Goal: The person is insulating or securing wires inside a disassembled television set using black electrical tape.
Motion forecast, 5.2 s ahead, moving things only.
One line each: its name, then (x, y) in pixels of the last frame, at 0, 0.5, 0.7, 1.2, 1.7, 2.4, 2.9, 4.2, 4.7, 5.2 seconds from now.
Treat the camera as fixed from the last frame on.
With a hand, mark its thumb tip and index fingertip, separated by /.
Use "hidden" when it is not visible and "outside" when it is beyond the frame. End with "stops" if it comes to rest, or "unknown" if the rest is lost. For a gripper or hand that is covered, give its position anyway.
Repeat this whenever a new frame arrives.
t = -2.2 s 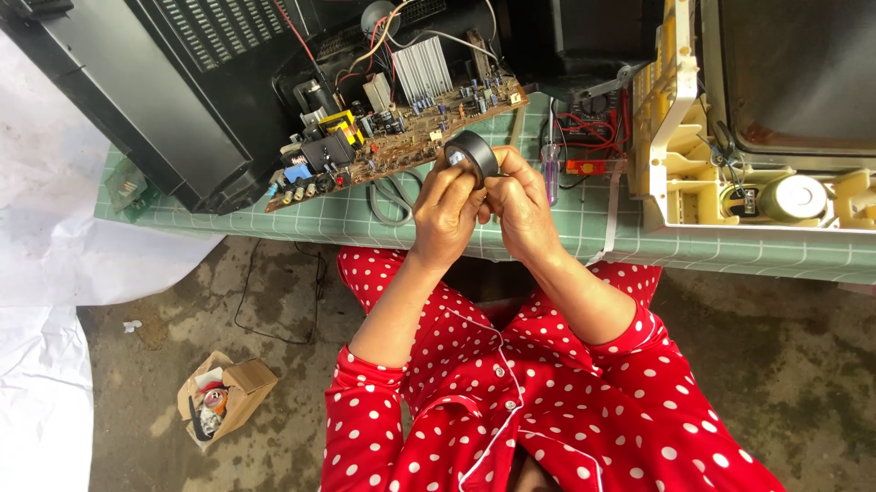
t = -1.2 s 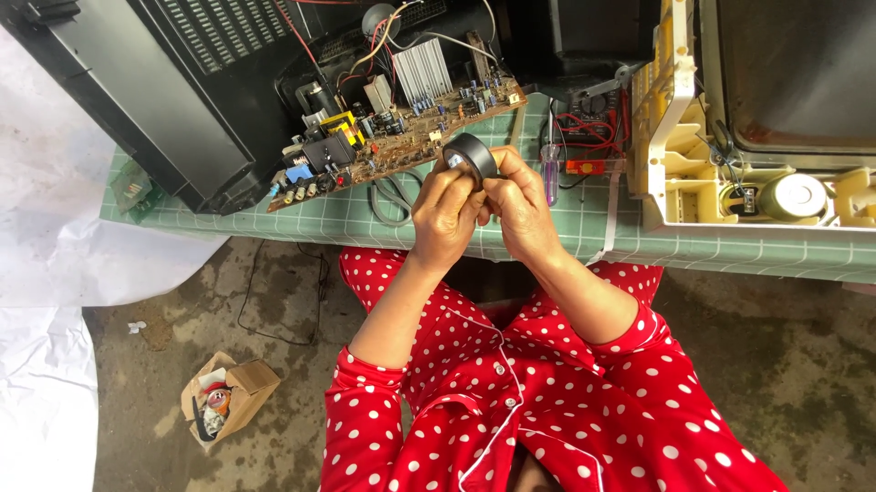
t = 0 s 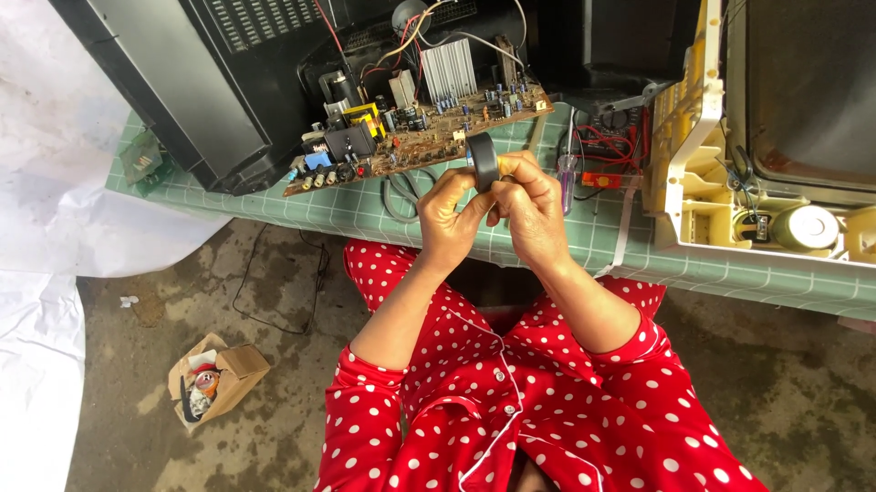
black electrical tape roll: (482, 161) (487, 160) (488, 161) (488, 162) (490, 164) (490, 166) (493, 169) (490, 169) (491, 173) (494, 188)
left hand: (500, 186)/(496, 182) (502, 188)/(499, 181) (503, 188)/(499, 180) (503, 188)/(500, 181) (504, 188)/(503, 181) (505, 190)/(503, 185) (508, 196)/(505, 186) (506, 194)/(501, 191) (511, 196)/(504, 190) (497, 216)/(492, 200)
right hand: (494, 181)/(483, 172) (498, 175)/(490, 172) (499, 177)/(491, 175) (501, 178)/(491, 175) (504, 175)/(495, 180) (504, 183)/(493, 184) (509, 181)/(499, 189) (497, 188)/(491, 186) (508, 186)/(500, 194) (514, 199)/(517, 147)

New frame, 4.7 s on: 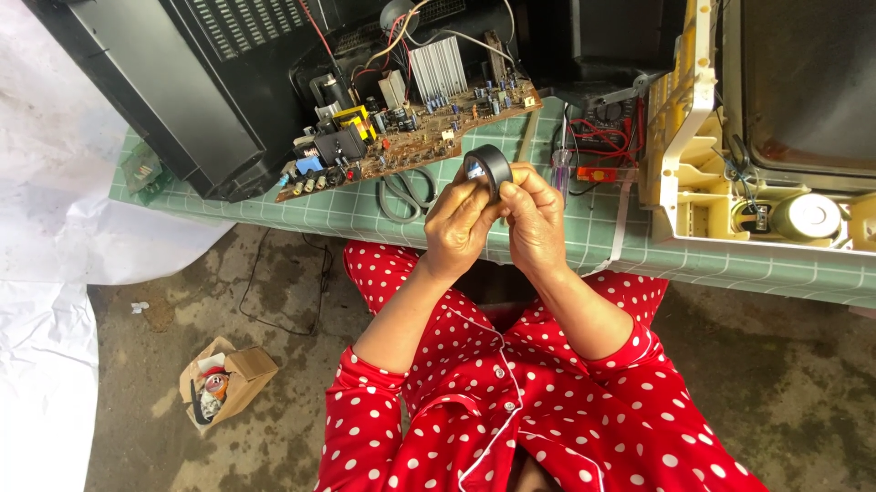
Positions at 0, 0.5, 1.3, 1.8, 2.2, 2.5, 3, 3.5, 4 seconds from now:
black electrical tape roll: (486, 171) (488, 186) (494, 204) (489, 214) stops
left hand: (506, 194)/(499, 188) (492, 214)/(486, 198) (494, 231)/(484, 211) (484, 229)/(485, 209) (485, 230)/(482, 210) (489, 231)/(483, 211) (485, 232)/(488, 209) (489, 233)/(486, 213) (481, 229)/(486, 207)
right hand: (504, 183)/(496, 192) (507, 196)/(508, 144) (519, 214)/(503, 212) (523, 213)/(505, 220) (510, 215)/(500, 218) (520, 211)/(501, 217) (512, 217)/(501, 220) (514, 210)/(499, 217) (527, 210)/(503, 216)

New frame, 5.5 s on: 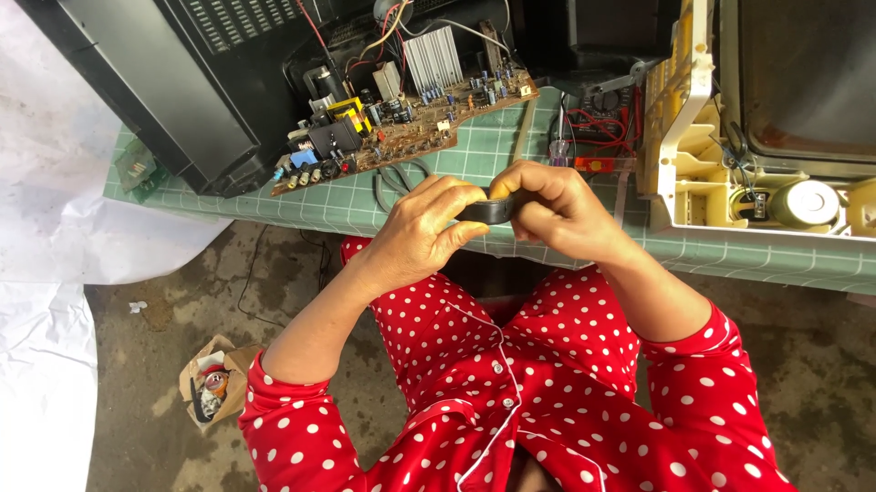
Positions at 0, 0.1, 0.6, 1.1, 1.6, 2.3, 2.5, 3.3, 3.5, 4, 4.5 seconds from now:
black electrical tape roll: (487, 208) (486, 208) (488, 208) (492, 208) (490, 207) (489, 206) (493, 207) (489, 193) (502, 204) (502, 221) (497, 224)
left hand: (484, 225)/(487, 200) (482, 223)/(485, 199) (485, 223)/(485, 199) (490, 224)/(491, 196) (490, 222)/(490, 196) (490, 219)/(492, 191) (491, 219)/(496, 189) (493, 216)/(493, 205) (512, 227)/(505, 218) (517, 242)/(511, 222) (505, 245)/(502, 229)
right hand: (527, 209)/(501, 212) (525, 213)/(497, 208) (509, 216)/(495, 208) (526, 212)/(502, 207) (512, 218)/(496, 205) (515, 220)/(500, 204) (524, 214)/(502, 204) (517, 213)/(530, 192) (510, 220)/(515, 215) (515, 231)/(523, 235) (513, 236)/(516, 221)

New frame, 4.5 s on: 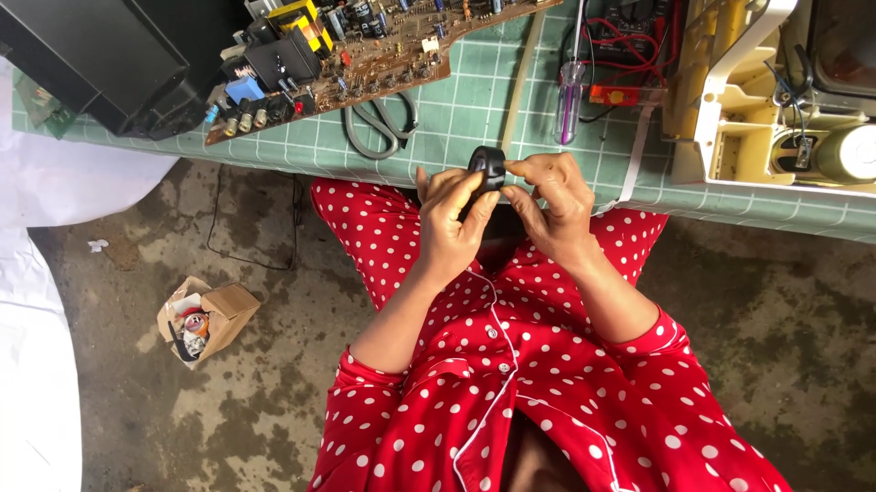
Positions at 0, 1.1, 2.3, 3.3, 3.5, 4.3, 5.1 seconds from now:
black electrical tape roll: (486, 168) (496, 164) (546, 124) (700, 147) (692, 148) (639, 203) (624, 259)
left hand: (495, 193)/(491, 173) (511, 196)/(500, 166) (514, 126)/(521, 69) outside outside outside (383, 218)/(388, 206)
right hand: (505, 182)/(510, 166) (511, 170)/(511, 164) (586, 126)/(585, 125) (754, 134)/(754, 135) (741, 136)/(744, 134) (681, 193)/(681, 194) (671, 259)/(676, 261)

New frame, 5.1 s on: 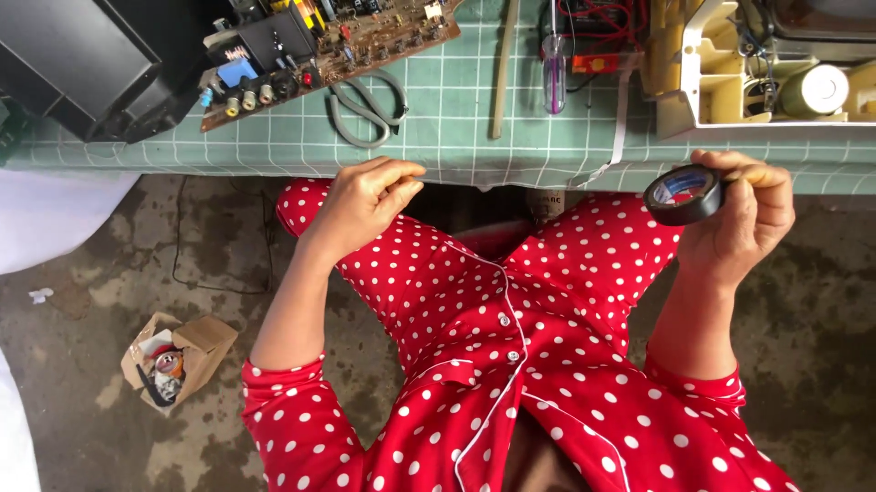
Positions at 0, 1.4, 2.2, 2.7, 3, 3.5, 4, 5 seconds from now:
black electrical tape roll: (683, 194) (743, 195) (718, 180) (623, 173) (598, 149) (570, 120) (599, 123) (582, 112)
left hand: (414, 186)/(420, 171) (574, 156)/(581, 158) (514, 187)/(510, 179) (344, 184)/(342, 162) (284, 184)/(278, 161) (300, 164)/(295, 144) (323, 203)/(320, 186) outside
right hand: (738, 182)/(743, 183) (806, 181)/(809, 181) (780, 160)/(755, 130) (670, 151)/(648, 133) (640, 126)/(617, 109) (609, 94)/(616, 83) (634, 96)/(635, 90) (610, 85)/(609, 83)

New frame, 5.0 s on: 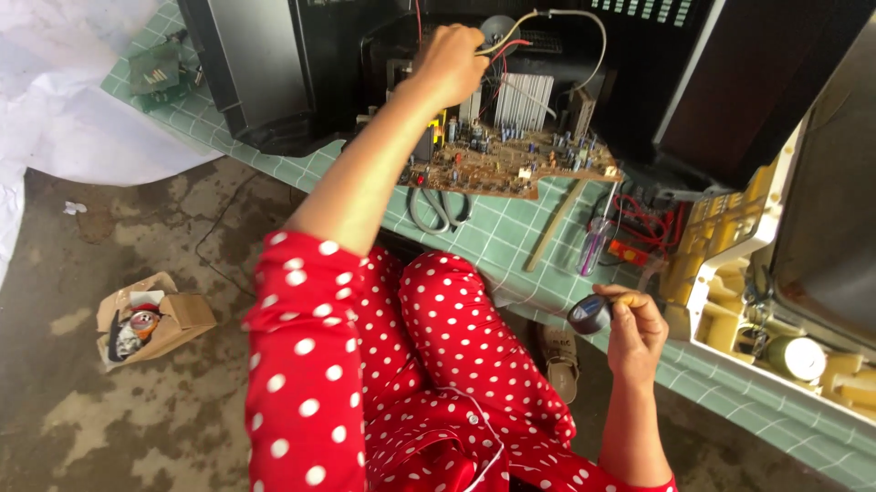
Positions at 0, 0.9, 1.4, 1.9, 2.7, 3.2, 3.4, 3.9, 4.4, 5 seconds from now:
black electrical tape roll: (590, 314) (573, 303) (574, 245) (554, 140) (533, 81) (529, 102) (559, 109) (530, 115) (522, 99) (503, 87)
long white spliced wire: (542, 14) outside (489, 21) outside outside outside (510, 7) stops
left hand: (480, 60)/(479, 54) (459, 2)/(456, 12) (465, 43)/(468, 23) (430, 70)/(445, 64) (421, 43)/(434, 35) (536, 22)/(537, 16) (492, 27)/(495, 38) (485, 58)/(492, 61) (483, 74)/(489, 80) (480, 59)/(483, 78)
right hand: (619, 307)/(619, 305) (598, 293)/(596, 291) (604, 232)/(601, 236) (584, 113)/(583, 114) (555, 43)/(550, 50) (535, 67)/(532, 68) (557, 64)/(547, 70) (527, 92)/(523, 92) (523, 77)/(516, 78) (511, 56)/(509, 59)

